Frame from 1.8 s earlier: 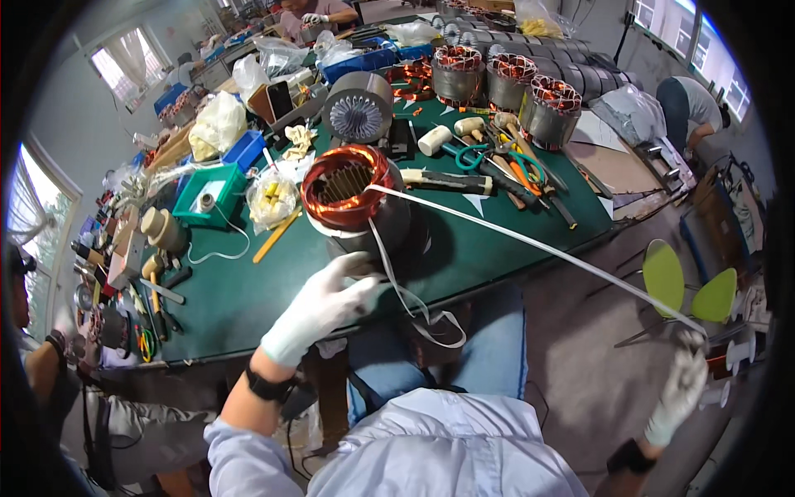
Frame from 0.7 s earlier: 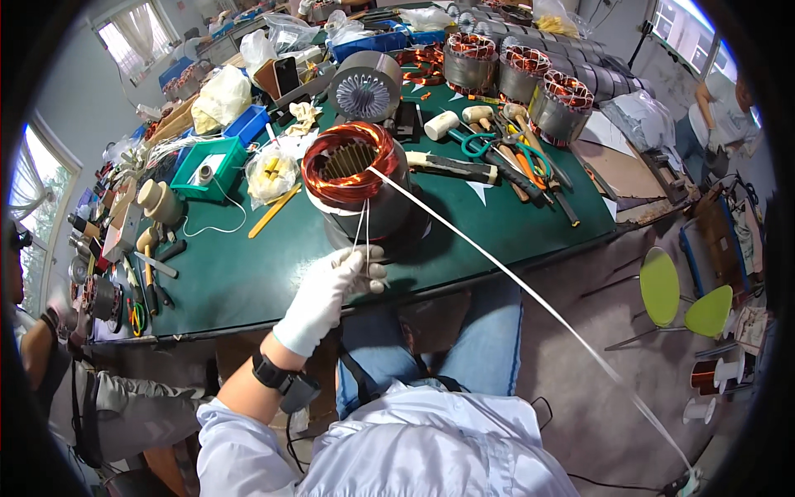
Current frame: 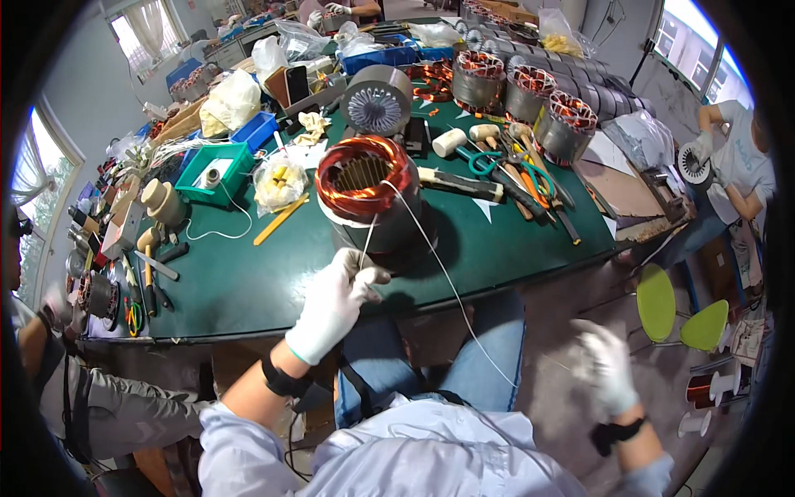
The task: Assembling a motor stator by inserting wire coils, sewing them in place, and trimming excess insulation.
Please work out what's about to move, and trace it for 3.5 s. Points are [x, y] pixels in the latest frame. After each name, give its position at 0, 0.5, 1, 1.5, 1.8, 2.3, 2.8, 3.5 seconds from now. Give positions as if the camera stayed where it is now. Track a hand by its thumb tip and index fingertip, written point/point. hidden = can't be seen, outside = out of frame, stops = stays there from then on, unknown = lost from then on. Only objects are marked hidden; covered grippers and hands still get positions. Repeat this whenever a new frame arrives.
white lacing cord: [447, 276] [402, 241] [405, 242] [385, 245] [399, 245] [393, 248] [393, 247] [412, 248]
metal lacing needle: hidden hidden [432, 263] [383, 283] [408, 279] [396, 285] hidden hidden
left hand: [371, 271]/[371, 269] [360, 329]/[368, 311] [344, 266]/[366, 276] [374, 284]/[381, 261] [382, 303]/[362, 294] [398, 339]/[385, 320] [390, 319]/[390, 306] [335, 270]/[311, 273]
right hand: [582, 337]/[579, 315] [414, 299]/[401, 287] [423, 275]/[414, 288] [385, 292]/[376, 296] [406, 295]/[400, 297] [408, 315]/[400, 301] [388, 303]/[394, 299] [421, 295]/[427, 295]

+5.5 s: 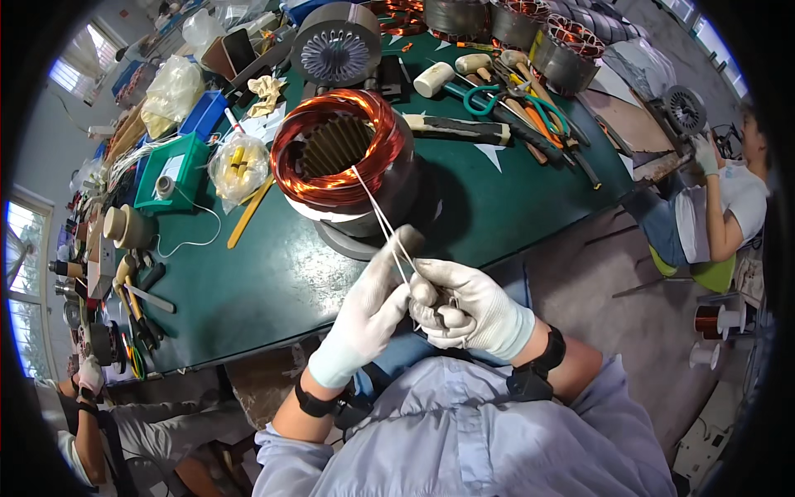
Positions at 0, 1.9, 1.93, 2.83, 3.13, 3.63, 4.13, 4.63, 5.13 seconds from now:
white lacing cord: [391, 236] [363, 248] [370, 245] [420, 268] [428, 221] [383, 274] [502, 222] [377, 210] [380, 203]
metal lacing needle: hidden [385, 311] [391, 311] hidden hidden [424, 160] [412, 186] [400, 211] [396, 205]
stator with copper coils: [347, 164] [347, 164] [347, 164] [347, 164] [347, 164] [338, 166] [360, 159] [381, 171] [366, 175]
left hand: [404, 281]/[410, 249] [357, 273]/[369, 276] [367, 271]/[376, 276] [428, 362]/[439, 337] [353, 234]/[356, 173] [369, 201]/[355, 177] [376, 203]/[358, 173] [350, 163]/[343, 132] [209, 72]/[224, 66]
right hand: [434, 255]/[428, 290] [588, 280]/[577, 278] [574, 297]/[563, 296] [423, 231]/[404, 238] [450, 249]/[450, 238] [425, 155]/[403, 185] [577, 220]/[561, 204] [418, 242]/[404, 265] [414, 209]/[405, 237]

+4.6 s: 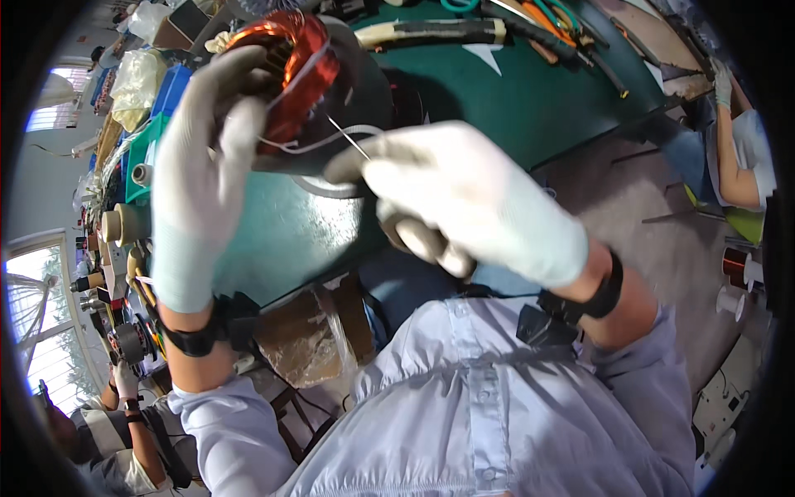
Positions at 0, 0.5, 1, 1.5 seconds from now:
white lacing cord: [317, 144] [313, 134] [294, 144] [301, 141]
metal lacing needle: [349, 138] [344, 132] [339, 126] [334, 121]
stator with copper coils: [311, 93] [285, 104] [306, 88] [298, 89]
left hand: [263, 95]/[262, 62] [95, 76]/[113, 59] [255, 85]/[257, 70] [261, 91]/[278, 63]
right hand: [379, 175]/[368, 208] [359, 132]/[362, 171] [334, 127]/[347, 172] [328, 129]/[347, 159]

